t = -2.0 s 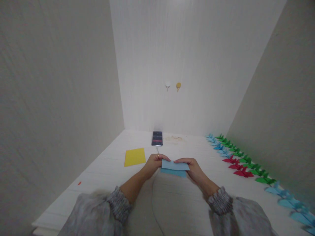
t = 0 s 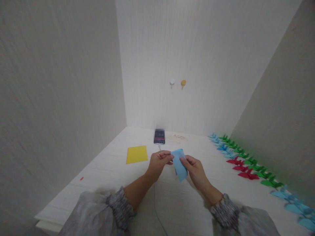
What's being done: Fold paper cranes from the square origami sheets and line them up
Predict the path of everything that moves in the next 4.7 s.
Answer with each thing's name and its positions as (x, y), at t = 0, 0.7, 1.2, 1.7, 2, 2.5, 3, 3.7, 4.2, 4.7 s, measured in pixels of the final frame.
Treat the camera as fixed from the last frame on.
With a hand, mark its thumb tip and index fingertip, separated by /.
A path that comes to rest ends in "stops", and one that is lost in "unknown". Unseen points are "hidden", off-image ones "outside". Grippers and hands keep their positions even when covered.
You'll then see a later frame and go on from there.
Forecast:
light blue origami sheet: (179, 165) (180, 169) (180, 171) (183, 174) (179, 169) (180, 178) (174, 161) (177, 166) (177, 175) (175, 167)
left hand: (174, 156)/(173, 154) (174, 156)/(174, 158) (175, 157)/(175, 160) (177, 162)/(176, 163) (174, 158)/(173, 160) (176, 161)/(175, 163) (167, 150)/(166, 154) (172, 155)/(170, 157) (176, 165)/(175, 167) (172, 159)/(171, 160)
right hand: (181, 159)/(178, 162) (181, 159)/(178, 156) (184, 156)/(181, 157) (181, 158)/(179, 161) (179, 158)/(175, 160) (176, 163)/(176, 170) (185, 156)/(184, 166) (181, 159)/(180, 163) (178, 166)/(176, 168) (186, 157)/(186, 162)

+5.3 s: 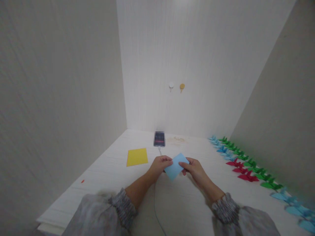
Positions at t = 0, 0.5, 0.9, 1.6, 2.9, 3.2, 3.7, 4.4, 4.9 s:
right hand: (180, 162)/(180, 166) (179, 162)/(179, 166) (180, 162)/(176, 163) (183, 162)/(177, 155) (182, 162)/(180, 162) (182, 162)/(180, 163) (180, 162)/(178, 163) (181, 159)/(179, 159) (181, 159)/(177, 159)

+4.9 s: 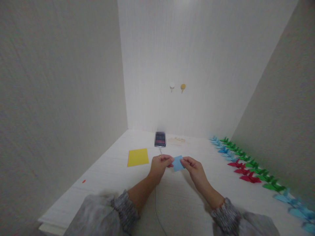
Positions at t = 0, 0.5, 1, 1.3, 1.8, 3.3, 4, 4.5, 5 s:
light blue origami sheet: (178, 163) (177, 174) (169, 162) (174, 170) (179, 169) (174, 173) (177, 173) (175, 173) (176, 175)
left hand: (174, 159)/(173, 159) (178, 164)/(178, 164) (168, 155)/(168, 156) (174, 159)/(173, 162) (175, 159)/(179, 161) (173, 164)/(169, 169) (176, 163)/(173, 169) (175, 162)/(175, 165) (177, 163)/(176, 168)
right hand: (182, 160)/(179, 160) (179, 165)/(179, 170) (185, 161)/(185, 169) (180, 163)/(178, 166) (181, 164)/(181, 168) (180, 167)/(176, 166) (182, 167)/(179, 167) (182, 164)/(177, 162) (180, 165)/(178, 168)

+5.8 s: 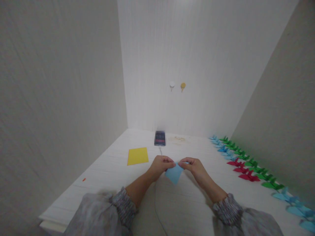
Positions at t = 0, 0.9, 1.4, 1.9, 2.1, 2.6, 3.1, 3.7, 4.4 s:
light blue origami sheet: (175, 173) (175, 174) (174, 172) (174, 177) (173, 173) (175, 169) (179, 169) (176, 160) (175, 158)
left hand: (176, 164)/(175, 165) (177, 165)/(176, 166) (175, 163)/(174, 164) (177, 168)/(176, 168) (176, 165)/(174, 166) (175, 162)/(173, 162) (176, 165)/(173, 162) (173, 158)/(169, 154) (175, 159)/(171, 157)
right hand: (180, 163)/(179, 165) (182, 162)/(178, 166) (189, 156)/(184, 160) (179, 166)/(179, 169) (186, 162)/(186, 166) (178, 165)/(178, 169) (182, 161)/(180, 158) (179, 168)/(174, 164) (178, 167)/(176, 166)

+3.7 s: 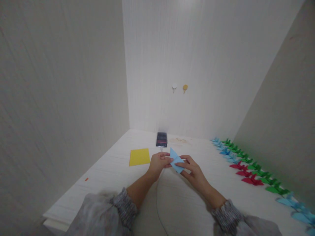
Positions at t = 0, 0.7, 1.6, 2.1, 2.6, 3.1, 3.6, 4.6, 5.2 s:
light blue origami sheet: (177, 162) (176, 160) (180, 161) (179, 168) (178, 170) (176, 169) (176, 169) (176, 172) (176, 174)
left hand: (174, 159)/(170, 155) (176, 161)/(172, 159) (176, 165)/(179, 159) (176, 163)/(178, 162) (175, 162)/(176, 165) (174, 159)/(174, 164) (174, 160)/(174, 164) (177, 162)/(176, 164) (178, 164)/(178, 166)
right hand: (180, 170)/(174, 165) (179, 169)/(177, 167) (185, 158)/(184, 165) (180, 162)/(180, 163) (180, 164)/(179, 164) (182, 165)/(178, 161) (182, 167)/(177, 165) (180, 164)/(176, 168) (179, 165)/(177, 169)

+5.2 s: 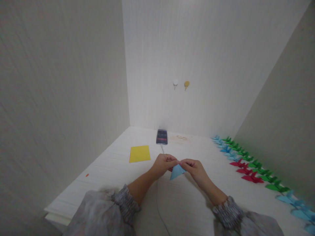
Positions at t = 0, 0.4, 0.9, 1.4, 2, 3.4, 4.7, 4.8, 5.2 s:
light blue origami sheet: (177, 171) (176, 169) (176, 167) (174, 162) (176, 173) (178, 163) (181, 166) (179, 166) (178, 167)
left hand: (179, 161)/(179, 163) (177, 159)/(175, 162) (176, 158)/(175, 160) (172, 154)/(170, 157) (179, 164)/(178, 166) (180, 162)/(176, 155) (179, 161)/(181, 156) (177, 157)/(180, 154) (177, 159)/(177, 156)
right hand: (180, 162)/(178, 167) (182, 162)/(180, 170) (185, 160)/(185, 170) (193, 155)/(190, 163) (179, 165)/(179, 171) (179, 164)/(178, 158) (181, 163)/(180, 158) (182, 162)/(178, 160) (183, 164)/(176, 161)

